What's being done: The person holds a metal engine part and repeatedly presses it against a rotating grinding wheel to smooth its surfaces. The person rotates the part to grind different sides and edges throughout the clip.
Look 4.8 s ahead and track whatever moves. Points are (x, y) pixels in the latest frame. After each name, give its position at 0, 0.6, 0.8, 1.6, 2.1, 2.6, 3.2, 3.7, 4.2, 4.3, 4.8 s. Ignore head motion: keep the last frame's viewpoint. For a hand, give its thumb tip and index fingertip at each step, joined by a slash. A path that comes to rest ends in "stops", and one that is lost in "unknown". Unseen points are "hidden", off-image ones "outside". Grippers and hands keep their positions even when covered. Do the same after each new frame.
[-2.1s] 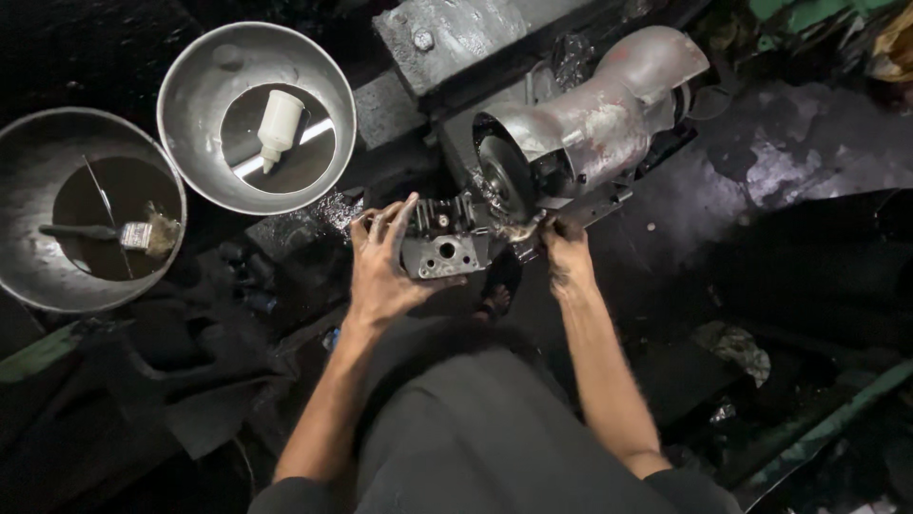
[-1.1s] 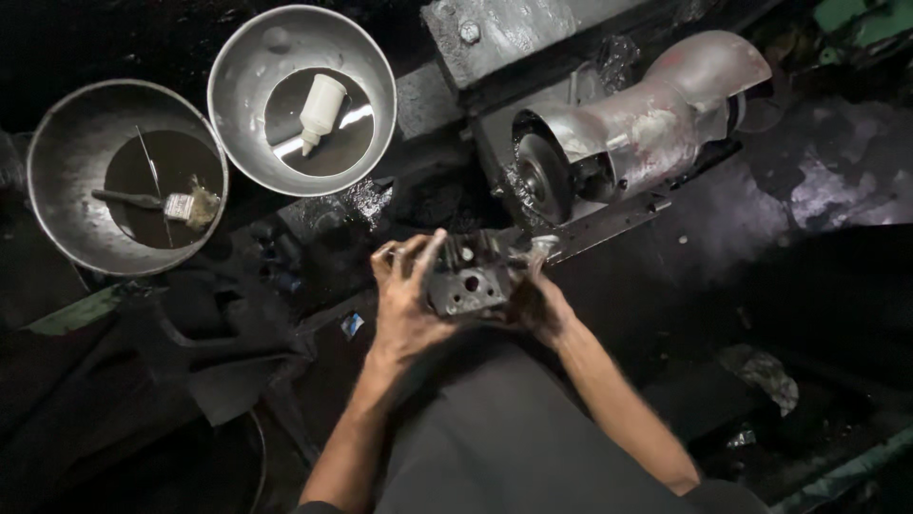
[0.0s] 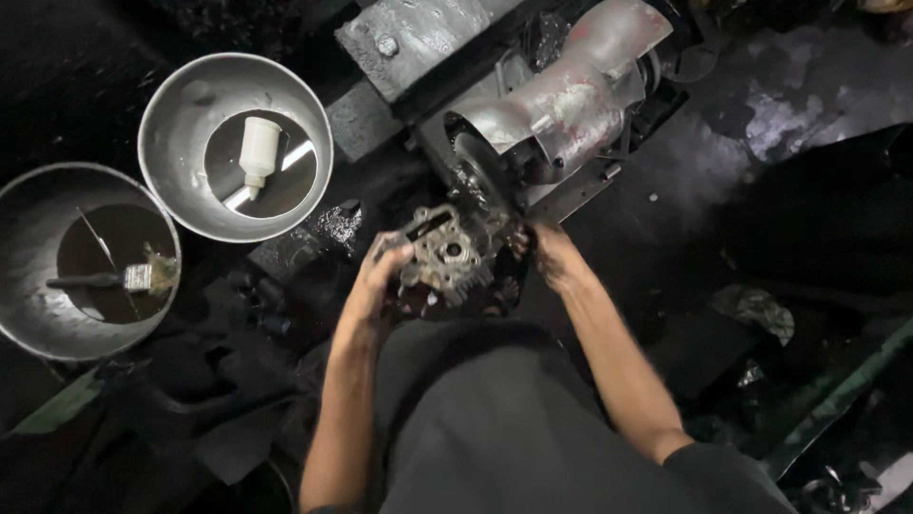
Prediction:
finned metal cylinder head with curved pipe: (454, 256) (461, 277) (459, 288) (474, 241) (448, 273) (475, 245) (447, 266) (463, 248) (513, 287) (515, 299) (453, 286)
left hand: (403, 253)/(409, 244) (467, 318)/(444, 272) (472, 344)/(454, 290) (439, 304)/(456, 257) (411, 334)/(430, 306) (433, 305)/(459, 280) (415, 324)/(441, 317) (429, 302)/(454, 290) (504, 359)/(530, 349) (496, 361)/(523, 349) (407, 293)/(418, 255)
right hand: (526, 215)/(524, 234) (511, 233)/(500, 235) (508, 225)/(501, 225) (553, 210)/(543, 215) (508, 221)/(493, 224) (550, 206)/(539, 200) (517, 233)/(515, 236) (545, 215)/(543, 224) (580, 256)/(534, 251) (585, 261)/(537, 257) (551, 253)/(535, 238)

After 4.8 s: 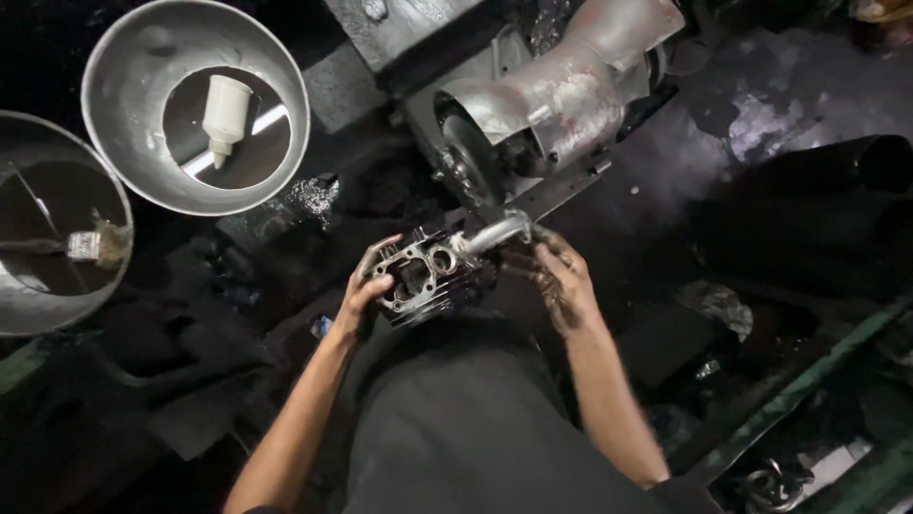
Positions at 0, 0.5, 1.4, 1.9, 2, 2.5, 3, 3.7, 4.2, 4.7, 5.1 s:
finned metal cylinder head with curved pipe: (435, 276) (441, 251) (444, 239) (437, 232) (440, 232) (412, 238) (424, 227) (440, 244) (448, 253) stops
left hand: (387, 281)/(400, 239) (406, 230)/(427, 219) (426, 229)/(409, 194) (421, 239)/(401, 188) (431, 235)/(410, 187) (374, 235)/(388, 203) (378, 211)/(419, 182) (433, 262)/(409, 197) (441, 295)/(432, 218) (432, 310)/(436, 236) (431, 310)/(447, 244)
right hand: (539, 247)/(523, 230) (551, 207)/(539, 215) (541, 209)/(529, 208) (529, 203)/(520, 198) (537, 199)/(530, 195) (512, 220)/(502, 226) (507, 252)/(505, 249) (534, 205)/(528, 195) (539, 205)/(535, 196) (534, 208)/(534, 202) (523, 194)/(520, 191)

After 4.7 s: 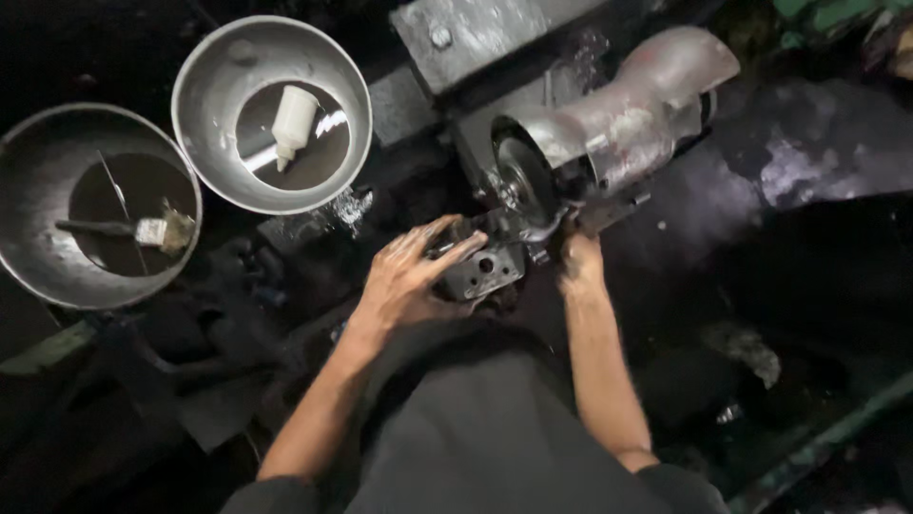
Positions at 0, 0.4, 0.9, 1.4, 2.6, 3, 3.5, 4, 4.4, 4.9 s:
finned metal cylinder head with curved pipe: (481, 261) (481, 260) (496, 300) (489, 280) (468, 248) (459, 267) (483, 249) (446, 248) (498, 229) (450, 245)
left hand: (469, 313)/(483, 240) (467, 312)/(493, 249) (472, 337)/(513, 330) (429, 258)/(468, 250) (424, 245)/(445, 236) (426, 278)/(421, 239) (450, 239)/(462, 232) (403, 284)/(413, 236) (440, 254)/(466, 211) (426, 287)/(426, 244)
right hand: (567, 227)/(568, 221) (556, 213)/(553, 211) (525, 317)/(502, 299) (512, 326)/(540, 250) (542, 236)/(542, 222) (525, 237)/(522, 239) (574, 223)/(563, 246) (540, 234)/(525, 239) (577, 222)/(570, 226) (541, 233)/(532, 232)

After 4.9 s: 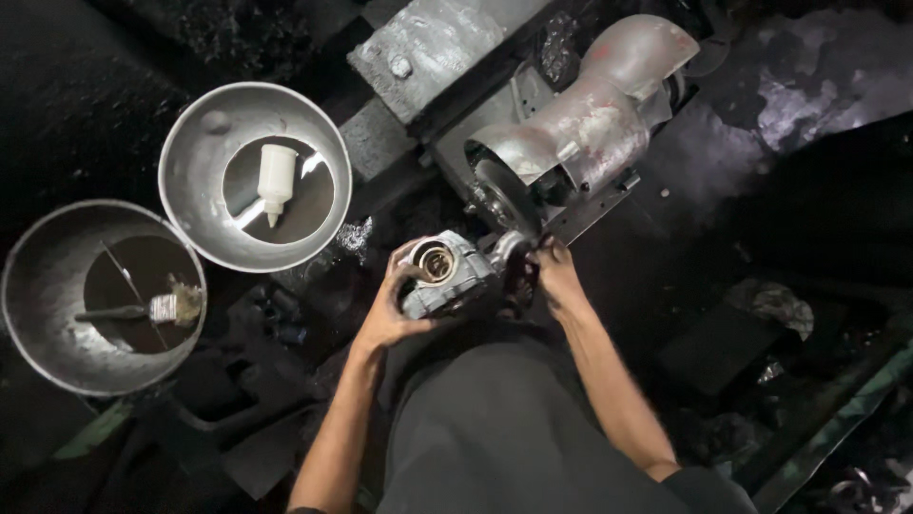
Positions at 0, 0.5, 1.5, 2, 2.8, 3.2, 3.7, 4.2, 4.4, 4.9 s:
finned metal cylinder head with curved pipe: (451, 276) (470, 277) (472, 316) (462, 292) (448, 287) (438, 326) (463, 335) (509, 349) (496, 351) (428, 398)
left hand: (433, 325)/(427, 281) (460, 333)/(455, 289) (460, 379)/(461, 356) (446, 355)/(440, 316) (434, 337)/(424, 292) (426, 383)/(418, 343) (433, 375)/(445, 340) (460, 373)/(467, 338) (448, 374)/(464, 339) (370, 428)/(394, 384)
right hand: (541, 245)/(531, 246) (553, 252)/(543, 238) (533, 273)/(519, 254) (538, 251)/(533, 250) (537, 255)/(534, 264) (522, 283)/(515, 270) (497, 289)/(504, 266) (587, 339)/(580, 321) (650, 474)/(642, 427) outside

